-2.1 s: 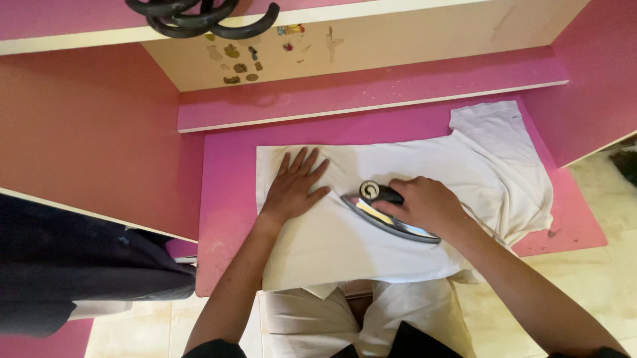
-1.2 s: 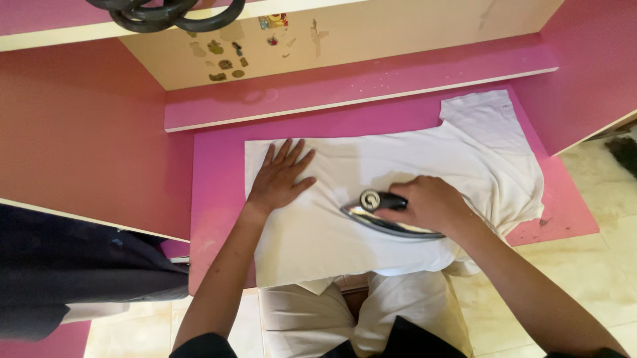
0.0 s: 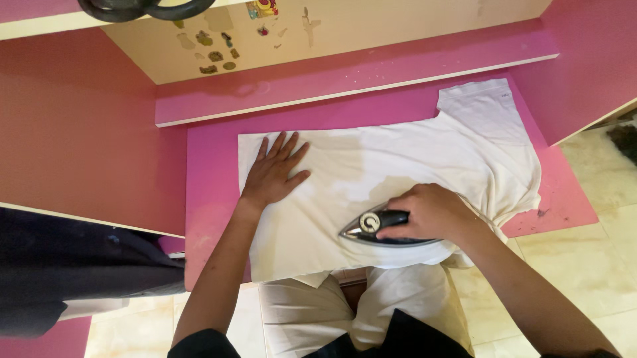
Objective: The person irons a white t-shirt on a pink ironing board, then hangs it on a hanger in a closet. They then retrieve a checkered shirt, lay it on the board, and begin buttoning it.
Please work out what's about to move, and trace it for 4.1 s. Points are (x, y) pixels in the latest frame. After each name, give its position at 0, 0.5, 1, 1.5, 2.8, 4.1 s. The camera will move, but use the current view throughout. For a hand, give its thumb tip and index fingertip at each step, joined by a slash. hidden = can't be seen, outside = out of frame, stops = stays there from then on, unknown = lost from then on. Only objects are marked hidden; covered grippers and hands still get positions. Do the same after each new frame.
black and chrome clothes iron: (392, 228) (395, 185) (400, 226) (388, 201) (376, 184) (382, 182)
left hand: (309, 173)/(306, 144) (297, 172)/(292, 143) (296, 171)/(290, 143) (299, 185)/(294, 161) (337, 259)/(295, 197) (326, 224)/(285, 187)
right hand: (383, 238)/(388, 211) (375, 169)/(399, 167) (389, 235)/(394, 213) (370, 194)/(389, 186) (358, 173)/(382, 165) (363, 169)/(385, 161)

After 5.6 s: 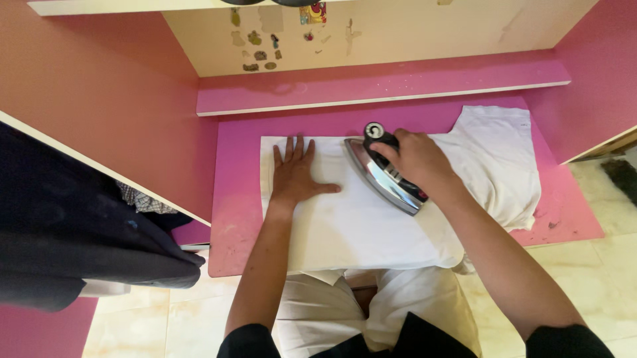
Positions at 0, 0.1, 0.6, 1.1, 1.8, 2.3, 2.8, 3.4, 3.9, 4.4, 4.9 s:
black and chrome clothes iron: (387, 172) (372, 169) (391, 167) (419, 172) (379, 165) (378, 164) (426, 162) (471, 160) (380, 214) (358, 221) (363, 215)
left hand: (339, 194)/(309, 141) (338, 195)/(307, 141) (338, 196)/(306, 141) (335, 194)/(304, 140) (331, 194)/(303, 143) (332, 198)/(305, 144) (331, 195)/(305, 145) (354, 155)/(337, 127) (304, 201)/(301, 177) (307, 244)/(294, 187) (307, 245)/(293, 185)
right hand: (373, 147)/(397, 148) (354, 147)/(378, 147) (376, 147)/(401, 149) (407, 150)/(433, 155) (362, 145)/(384, 143) (359, 143)/(384, 143) (415, 136)/(440, 141) (460, 128)/(481, 140) (369, 210)/(381, 196) (342, 220)/(358, 205) (344, 209)/(366, 200)

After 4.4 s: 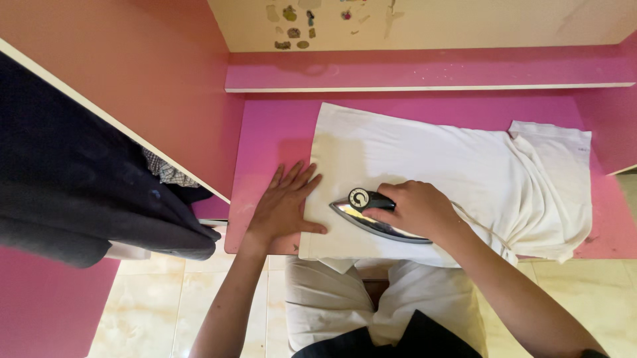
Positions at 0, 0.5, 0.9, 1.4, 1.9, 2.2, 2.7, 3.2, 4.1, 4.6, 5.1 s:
black and chrome clothes iron: (381, 217) (387, 212) (385, 220) (388, 198) (388, 227) (390, 189) (420, 209) (418, 202) (412, 175) (418, 184) (443, 163)
left hand: (325, 234)/(318, 175) (325, 235)/(317, 172) (326, 228)/(315, 172) (326, 234)/(316, 174) (328, 236)/(313, 173) (327, 238)/(312, 174) (328, 246)/(311, 176) (329, 248)/(311, 177) (375, 209)/(358, 148) (364, 188)/(346, 144) (358, 195)/(333, 146)
right hand: (365, 215)/(383, 200) (368, 204)/(391, 196) (366, 215)/(390, 207) (369, 179)/(394, 178) (374, 226)/(393, 213) (371, 168)/(398, 169) (404, 197)/(429, 200) (402, 190)/(426, 189) (395, 156)/(418, 157) (404, 166)/(427, 163) (431, 137)/(458, 145)

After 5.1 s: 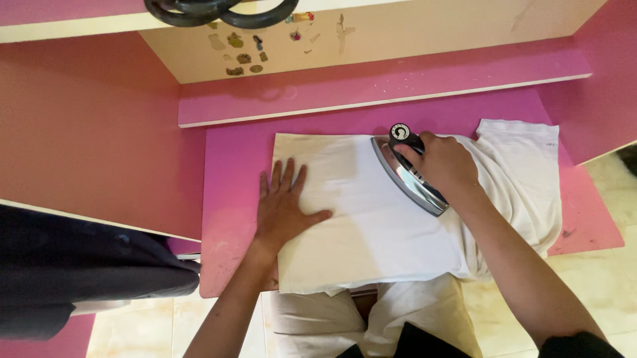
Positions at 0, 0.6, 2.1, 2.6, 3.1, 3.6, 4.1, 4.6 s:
black and chrome clothes iron: (411, 172) (438, 180) (325, 243) (324, 216) (318, 198) (313, 191) (315, 201) (314, 187)
left hand: (331, 214)/(300, 165) (308, 209)/(281, 163) (290, 288)/(261, 203) (291, 285)/(273, 210) (295, 278)/(282, 222) (289, 266)/(288, 237) (286, 268)/(288, 244) (285, 232)/(256, 173)
right hand: (395, 148)/(423, 152) (426, 154)/(453, 159) (316, 254)/(327, 226) (306, 216)/(328, 196) (297, 195)/(323, 179) (291, 184)/(316, 169) (297, 199)/(321, 180) (290, 179)/(312, 164)

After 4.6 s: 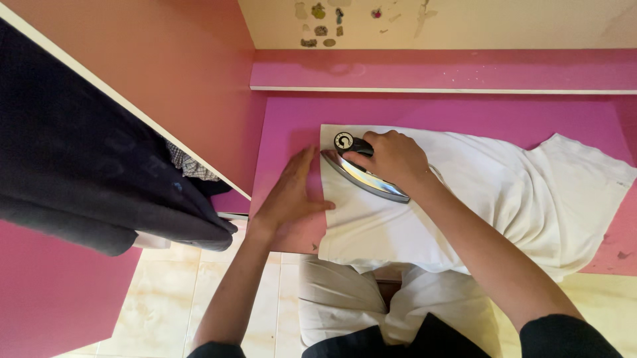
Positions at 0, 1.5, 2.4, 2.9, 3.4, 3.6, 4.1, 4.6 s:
black and chrome clothes iron: (365, 170) (367, 164) (355, 148) (379, 149) (416, 162) (463, 162) outside outside
white printed t-shirt: (464, 202) (464, 202) (464, 202) (464, 202) (464, 202) (464, 202) (464, 210) (444, 206)
left hand: (330, 208)/(313, 147) (329, 223)/(325, 152) (330, 226)/(329, 167) (331, 224)/(331, 167) (333, 222)/(331, 167) (338, 208)/(328, 164) (483, 233)/(475, 188) (430, 205)/(427, 166)
right hand: (345, 157)/(367, 148) (347, 145)/(370, 137) (335, 127)/(362, 127) (360, 127)/(387, 128) (400, 139)/(426, 141) (474, 140)/(484, 144) outside outside

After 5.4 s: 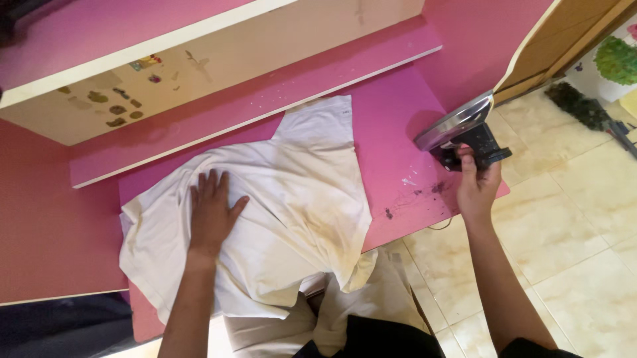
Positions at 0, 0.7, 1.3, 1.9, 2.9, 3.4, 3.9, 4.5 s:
black and chrome clothes iron: (462, 137) (446, 130) stops
white printed t-shirt: (254, 214) (246, 225) (215, 279) outside (250, 238) outside stops
left hand: (246, 200)/(225, 173) (355, 281)/(330, 285) (225, 281)/(237, 273) outside (172, 189)/(153, 178) outside outside outside
right hand: (467, 155)/(472, 146) (405, 204)/(401, 193) (340, 161)/(337, 160) (485, 333)/(480, 314) (292, 132)/(296, 120) (157, 135)/(132, 120) outside outside

